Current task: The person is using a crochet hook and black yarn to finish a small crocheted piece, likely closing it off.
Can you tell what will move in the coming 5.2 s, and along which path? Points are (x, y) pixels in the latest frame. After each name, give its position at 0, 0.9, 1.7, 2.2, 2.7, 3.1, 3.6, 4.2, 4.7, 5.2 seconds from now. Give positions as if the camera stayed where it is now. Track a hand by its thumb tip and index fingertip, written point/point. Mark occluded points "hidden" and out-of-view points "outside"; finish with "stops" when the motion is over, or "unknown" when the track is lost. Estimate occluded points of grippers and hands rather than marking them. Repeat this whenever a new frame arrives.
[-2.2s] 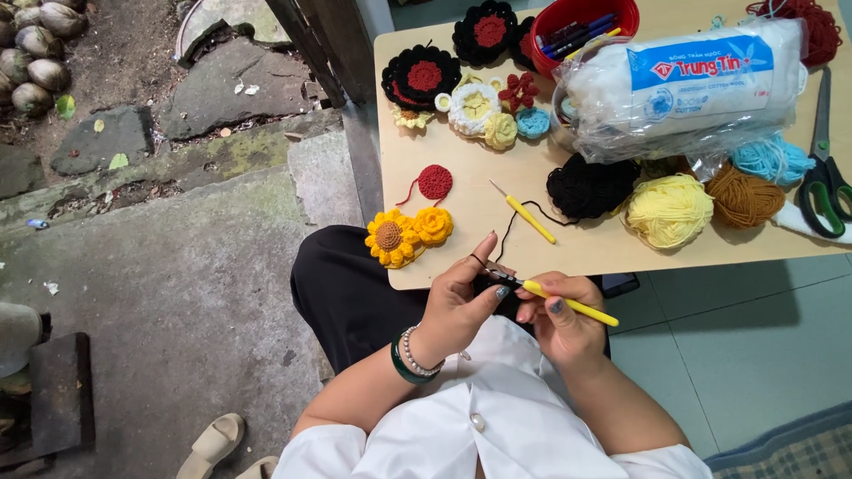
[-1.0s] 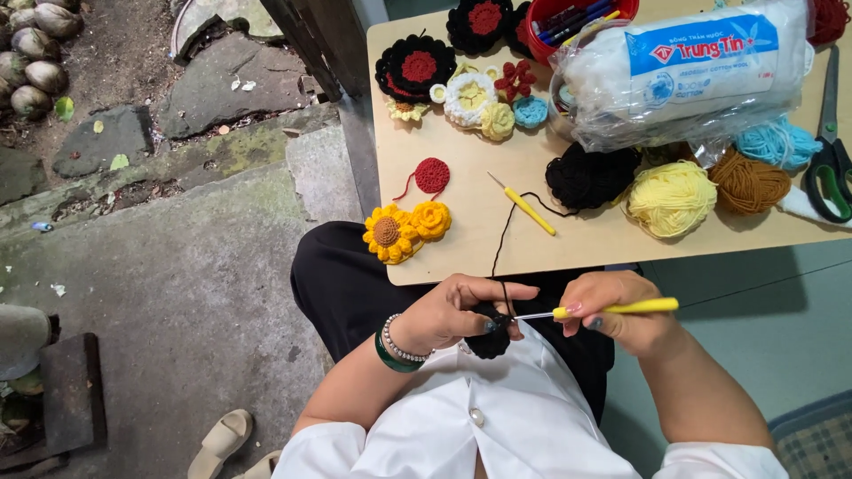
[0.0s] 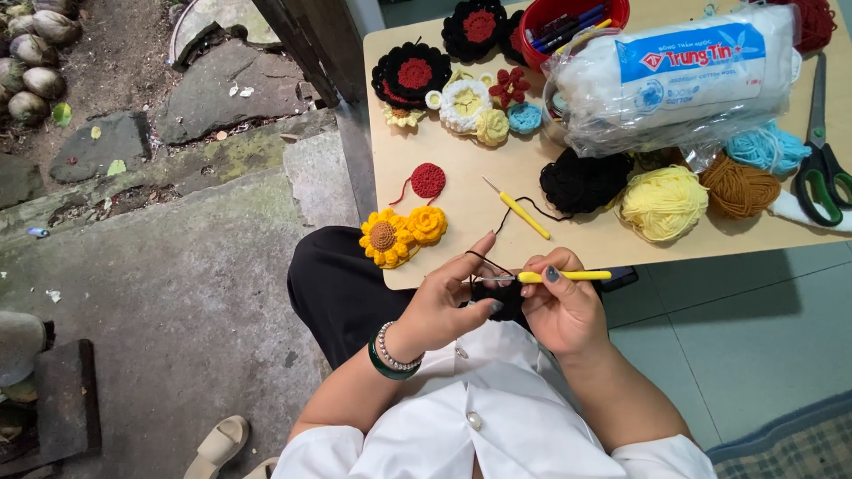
yellow-handled crochet hook: (552, 277) (561, 284) (582, 284) (587, 289) (578, 323) (575, 334) (563, 330) (575, 309) (581, 320) (550, 343)
small black crocheted piece with working yarn: (498, 298) (500, 305) (493, 309) (493, 307) (494, 307) (494, 308) (499, 308) (491, 316) (491, 313) (492, 307)
left hand: (497, 306)/(495, 237) (498, 314)/(498, 241) (490, 314)/(507, 255) (489, 311)/(505, 252) (490, 310)/(504, 254) (491, 311)/(500, 245) (495, 312)/(493, 241) (484, 313)/(498, 249) (486, 312)/(502, 254) (488, 303)/(493, 249)
right hand: (547, 273)/(542, 271) (559, 279)/(554, 281) (571, 283)/(566, 282) (567, 286)/(563, 291) (555, 316)/(550, 317) (553, 329)/(547, 323) (556, 328)/(550, 320) (569, 304)/(564, 304) (555, 313)/(548, 313) (537, 341)/(538, 322)

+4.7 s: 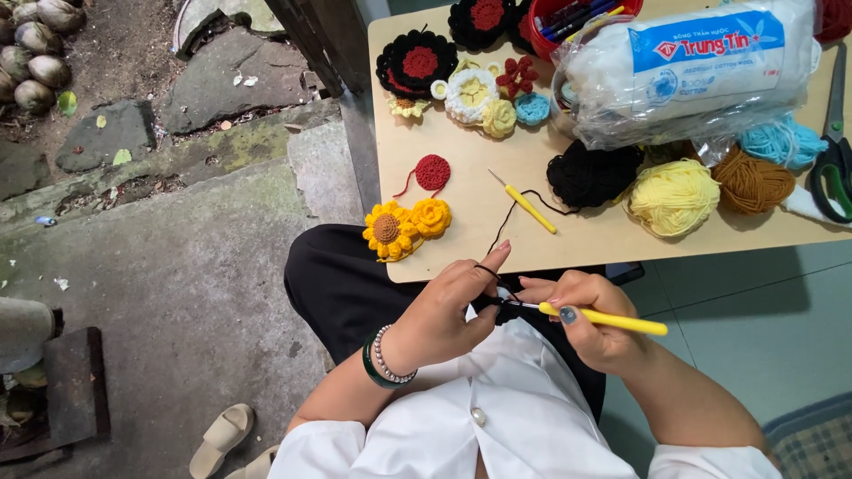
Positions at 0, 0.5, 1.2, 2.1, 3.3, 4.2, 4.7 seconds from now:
yellow-handled crochet hook: (588, 317) (556, 340) (518, 331) (535, 350) (568, 341) (560, 280) (555, 278)
small black crocheted piece with working yarn: (497, 309) (497, 303) (490, 298) (487, 303) (485, 305) (490, 287) (485, 281)
left hand: (492, 307)/(508, 248) (493, 299)/(500, 244) (496, 314)/(500, 243) (488, 308)/(505, 248) (480, 306)/(480, 301) (492, 291)/(510, 239) (496, 277)/(497, 224)
right hand: (562, 310)/(554, 310) (543, 338)/(544, 318) (500, 317)/(502, 325) (517, 340)/(513, 339) (557, 342)/(550, 322) (560, 271)/(550, 273) (559, 270)/(548, 267)

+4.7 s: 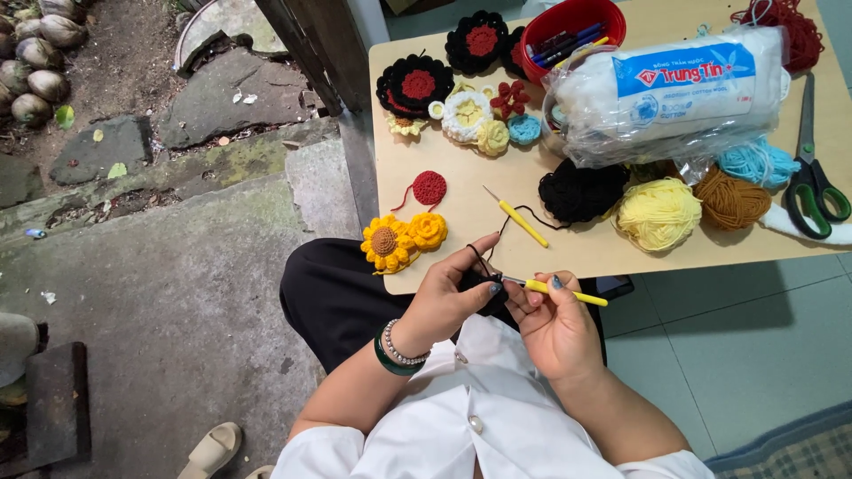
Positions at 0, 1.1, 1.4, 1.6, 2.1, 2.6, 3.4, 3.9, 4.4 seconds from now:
yellow-handled crochet hook: (550, 289) (563, 295) (565, 293) (565, 295) (574, 298) (577, 312) (585, 312) (584, 305) (564, 299)
small black crocheted piece with working yarn: (482, 290) (487, 310) (486, 312) (487, 314) (489, 321) stops
left hand: (493, 286)/(493, 236) (498, 300)/(500, 252) (499, 304)/(501, 253) (497, 302)/(503, 253) (500, 310)/(507, 257) (500, 318)/(511, 263) stops
right hand: (553, 281)/(543, 278) (560, 295)/(550, 293) (562, 294)/(551, 291) (560, 297)/(548, 293) (568, 306)/(554, 301) (563, 320)/(552, 315) (573, 320)/(559, 317) (572, 308)/(560, 308) (559, 294)/(547, 296)

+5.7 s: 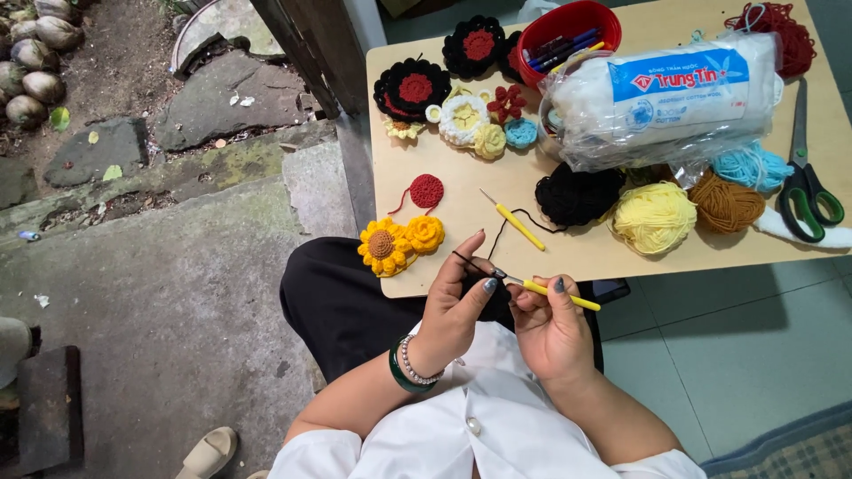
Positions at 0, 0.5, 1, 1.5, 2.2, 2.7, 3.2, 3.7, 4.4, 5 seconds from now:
yellow-handled crochet hook: (550, 291) (558, 299) (568, 307) (569, 307) (577, 289) (580, 296) (582, 299) (584, 303) (573, 293) (582, 305)
small black crocheted piece with working yarn: (486, 291) (485, 298) (487, 301) (485, 298) (486, 302) (488, 303) (490, 310) (493, 315) stops
left hand: (487, 280)/(477, 234) (482, 281)/(474, 239) (484, 284)/(476, 239) (480, 286)/(481, 242) (485, 293)/(491, 245) (484, 291)/(490, 243) (488, 300)/(495, 248) (491, 308)/(499, 254) (493, 312)/(501, 253) (489, 304)/(497, 250)
right hand: (559, 284)/(542, 282) (563, 293)/(548, 290) (557, 298)/(547, 297) (555, 296)/(548, 302) (566, 278)/(558, 293) (564, 284)/(558, 299) (566, 288)/(559, 300) (565, 293)/(559, 307) (585, 275)/(563, 295) (577, 289)/(566, 304)

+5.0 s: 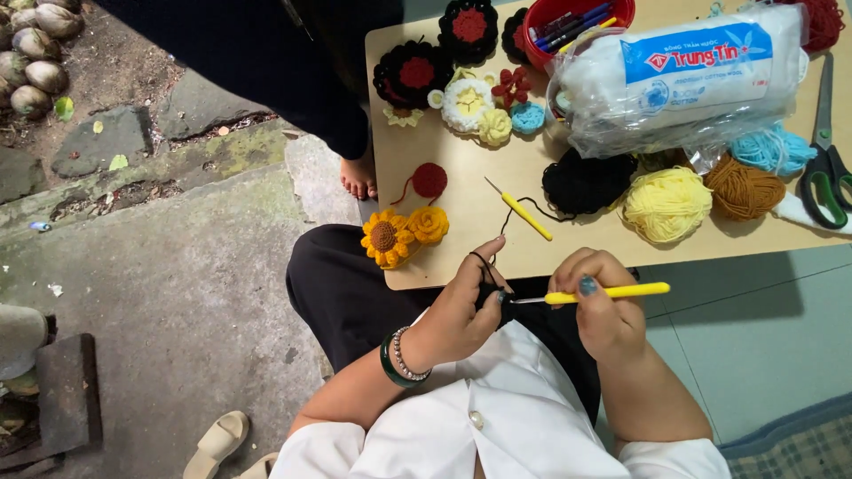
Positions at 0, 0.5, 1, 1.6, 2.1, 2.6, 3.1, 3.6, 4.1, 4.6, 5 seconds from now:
yellow-handled crochet hook: (590, 294) (533, 303) (531, 301) (536, 297) (612, 272) (577, 287) (573, 293) (582, 298) (543, 304) (529, 305) (532, 305)
small black crocheted piece with working yarn: (495, 307) (497, 317) (495, 310) (495, 311) (482, 311) (480, 291) (481, 291) (482, 298) stops
left hand: (493, 294)/(500, 238) (497, 303)/(510, 246) (495, 296)/(510, 242) (496, 299)/(509, 245) (487, 296)/(503, 239) (475, 276)/(462, 218) (477, 278)/(466, 219) (481, 283)/(479, 222) (489, 290)/(490, 230) stops
right hand: (584, 278)/(573, 293) (527, 300)/(504, 295) (521, 291)/(519, 287) (516, 286)/(501, 285) (589, 264)/(556, 238) (591, 276)/(568, 286) (582, 281)/(562, 288) (589, 287)/(571, 293) (517, 288)/(503, 279) (511, 280)/(504, 283) (514, 280)/(507, 284)

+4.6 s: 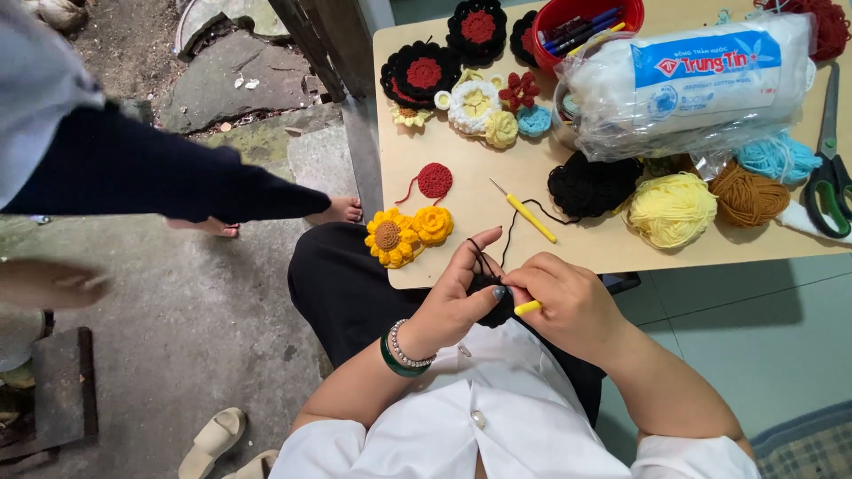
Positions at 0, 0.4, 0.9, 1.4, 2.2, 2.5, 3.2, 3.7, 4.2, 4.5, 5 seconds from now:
yellow-handled crochet hook: (532, 306) (536, 305) (588, 292) (575, 296) (571, 297) (569, 299) (561, 321) (569, 320) (551, 316) (549, 304) (546, 285)
small black crocheted piece with working yarn: (491, 301) (491, 301) (483, 299) (477, 293) (481, 293) (483, 296) (483, 307) (491, 310) (495, 306) (497, 296) (493, 278)
left hand: (497, 291)/(495, 231) (497, 291)/(498, 233) (490, 285)/(492, 232) (482, 279)/(483, 259) (486, 281)/(487, 266) (490, 286)/(496, 269) (493, 296)/(503, 266) (498, 300)/(508, 268) (504, 296)/(503, 242) (514, 300)/(497, 230) (500, 276)/(455, 220)
right hand: (515, 280)/(508, 283) (518, 281)/(511, 284) (606, 300)/(564, 245) (573, 289)/(559, 289) (569, 290)/(554, 295) (562, 289)/(550, 293) (562, 326)/(550, 317) (566, 316)/(555, 315) (568, 323)/(545, 315) (567, 313)/(539, 303) (564, 286)/(540, 275)

